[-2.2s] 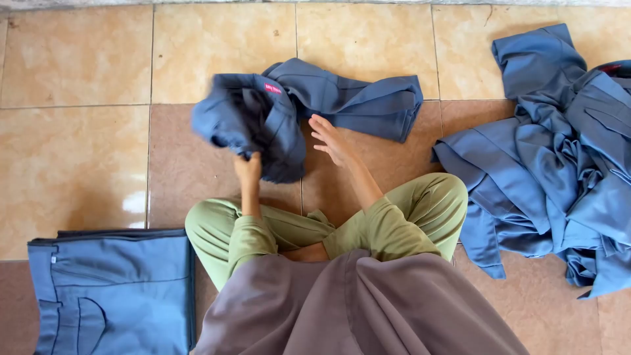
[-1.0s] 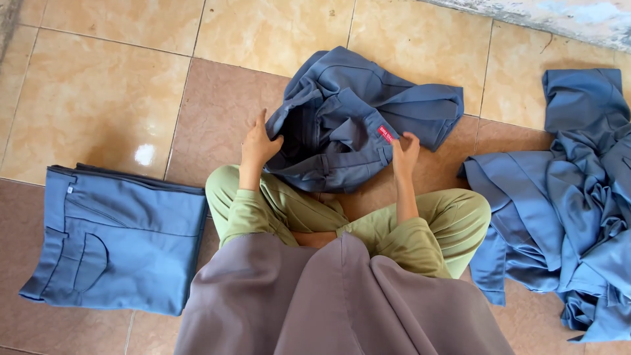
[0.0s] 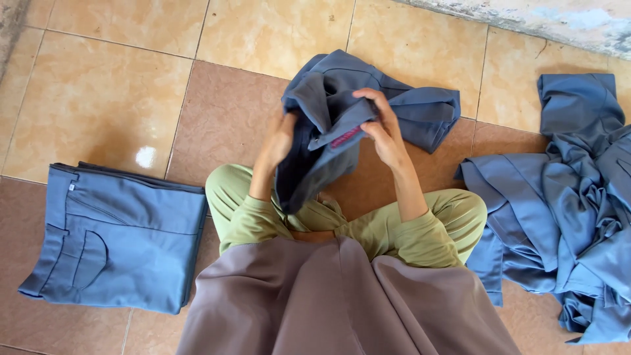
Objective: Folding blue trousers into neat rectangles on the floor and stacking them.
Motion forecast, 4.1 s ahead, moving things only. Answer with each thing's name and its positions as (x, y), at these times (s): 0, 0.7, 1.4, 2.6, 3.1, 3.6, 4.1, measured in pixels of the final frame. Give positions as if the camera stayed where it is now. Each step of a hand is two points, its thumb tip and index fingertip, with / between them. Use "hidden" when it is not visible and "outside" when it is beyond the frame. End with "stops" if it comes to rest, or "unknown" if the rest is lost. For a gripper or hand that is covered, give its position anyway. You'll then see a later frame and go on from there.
blue trousers: (340, 106) (342, 114) (327, 104) (311, 118) (396, 34) (335, 88) (324, 93)
left hand: (296, 112)/(304, 100) (332, 134)/(344, 92) (283, 102)/(299, 96) (202, 112)/(220, 121) outside (219, 126)/(205, 110) (312, 114)/(321, 121)
right hand: (363, 126)/(356, 96) (346, 134)/(347, 88) (344, 120)/(345, 92) (332, 134)/(337, 131) outside (355, 137)/(355, 136) (341, 135)/(341, 133)

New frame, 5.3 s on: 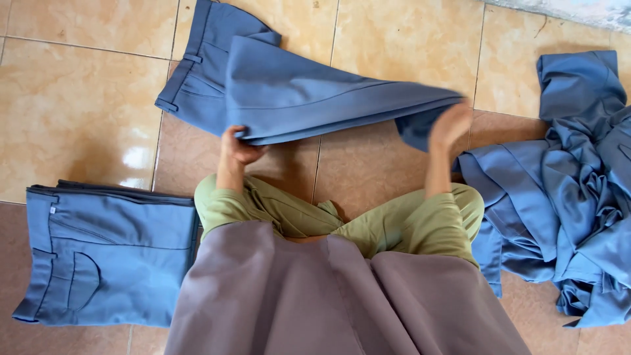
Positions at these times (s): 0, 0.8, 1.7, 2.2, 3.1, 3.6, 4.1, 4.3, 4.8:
blue trousers: (291, 91) (293, 97) (282, 86) (263, 87) (262, 80) (266, 82) (268, 80) (269, 80) (276, 84)
left hand: (242, 123)/(254, 129) (203, 102)/(214, 110) (293, 103)/(267, 73) (249, 86)/(213, 67) (283, 108)/(262, 78) (324, 144)/(322, 121) (314, 136)/(311, 130) (312, 135)/(310, 131) (313, 144)/(312, 135)
right hand: (463, 105)/(455, 99) (433, 125)/(438, 111) (420, 155)/(423, 152) (390, 126)/(391, 120) (415, 156)/(414, 154) (385, 144)/(389, 119) (389, 139)/(392, 130) (392, 135)/(394, 132) (395, 140)/(399, 133)

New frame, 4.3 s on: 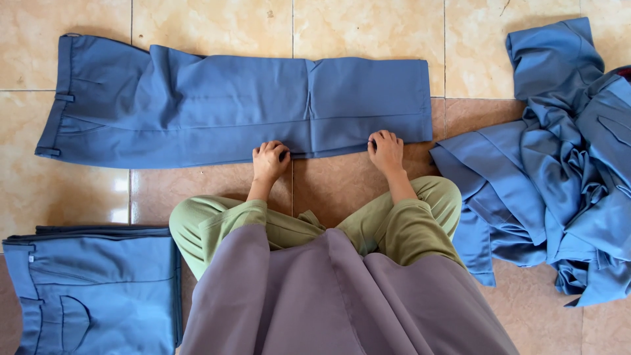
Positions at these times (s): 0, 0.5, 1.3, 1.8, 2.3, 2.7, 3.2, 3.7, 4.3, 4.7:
blue trousers: (235, 108) (243, 112) (238, 109) (239, 109) (235, 110) (235, 110) (234, 115) (230, 108) (217, 110) (204, 108)
left hand: (288, 155)/(285, 152) (291, 164)/(289, 155) (267, 151)/(266, 134) (279, 148)/(264, 126) (273, 150)/(257, 127) (272, 150)/(255, 127) stops
right hand: (369, 144)/(371, 141) (374, 149)/(377, 141) (400, 142)/(417, 136) (410, 142)/(430, 137) (282, 148)/(284, 126) (332, 109)/(338, 90) (415, 126)/(434, 122) (385, 115)/(398, 108) (349, 121)/(358, 104) (298, 134)/(302, 116)

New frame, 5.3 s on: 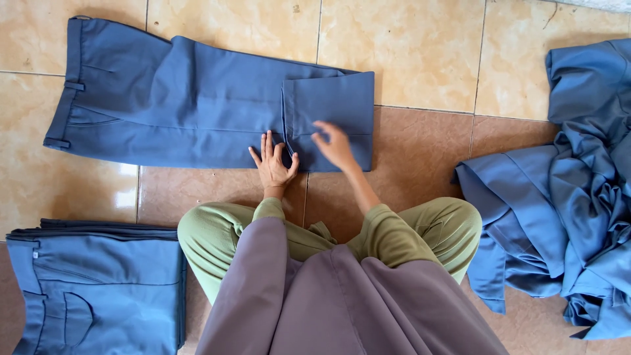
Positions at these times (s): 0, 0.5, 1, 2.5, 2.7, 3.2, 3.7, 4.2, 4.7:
blue trousers: (217, 108) (216, 109) (278, 110) (267, 103) (265, 106) stops
left hand: (297, 155)/(285, 145) (285, 153)/(281, 141) (286, 153)/(280, 138) (290, 155)/(275, 132) (290, 153)/(281, 131) (284, 152)/(283, 131) (285, 152)/(283, 130) (288, 150)/(277, 129) (288, 151)/(277, 129)
right hand: (314, 135)/(313, 122) (364, 130)/(369, 133) (433, 138)/(442, 142) (279, 130)/(295, 116) (288, 135)/(288, 119) (312, 152)/(316, 128) (394, 126)/(416, 109) (292, 147)/(289, 123) (383, 116)/(398, 101)

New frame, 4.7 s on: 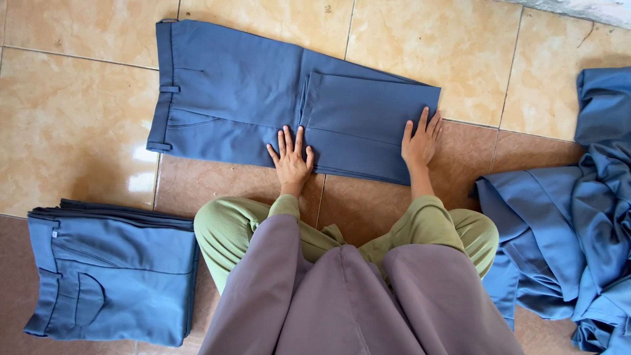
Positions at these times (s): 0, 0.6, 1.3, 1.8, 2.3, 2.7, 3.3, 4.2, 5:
blue trousers: (289, 105) (290, 112) (356, 151) (359, 149) (340, 151) (318, 145) (324, 140) (359, 139) (359, 139)
left hand: (309, 149)/(301, 126) (310, 149)/(302, 128) (369, 189)/(357, 168) (385, 195)/(381, 171) (349, 143)/(331, 131) (266, 141)/(260, 130) (260, 145)/(256, 144) (329, 154)/(323, 133) (329, 153)/(324, 131)
right hand: (409, 121)/(426, 107) (419, 148)/(423, 147) (499, 170)/(488, 155) (464, 154)/(451, 142) (336, 174)/(338, 157) (364, 164)/(386, 146) (378, 158)/(385, 154) (335, 164)/(341, 141) (345, 161)/(353, 137)

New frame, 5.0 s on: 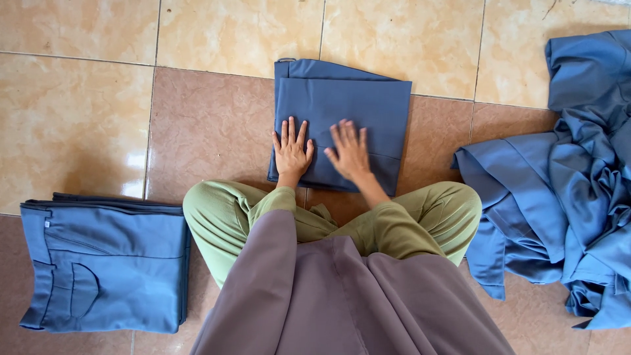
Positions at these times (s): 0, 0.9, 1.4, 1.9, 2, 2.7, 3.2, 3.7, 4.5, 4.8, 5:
blue trousers: (340, 126) (339, 129) (378, 104) (346, 113) (346, 114) (342, 117) (342, 117) (342, 117) (339, 122) stops
left hand: (310, 141)/(304, 120) (309, 143)/(303, 122) (294, 136)/(290, 127) (258, 145)/(269, 139) (260, 147)/(271, 140) (325, 145)/(318, 119) (337, 145)/(329, 122) (333, 144)/(316, 121) (298, 137)/(282, 133) (311, 126)/(303, 129) (298, 128)/(298, 131)
right hand: (327, 149)/(333, 125) (378, 139)/(392, 135) (419, 95)/(431, 80) (341, 168)/(324, 158) (341, 175)/(326, 159) (330, 164)/(337, 142) (344, 138)/(357, 115) (356, 134)/(372, 114) (381, 136)/(400, 134) (386, 135)/(393, 130) (387, 135)/(394, 129)

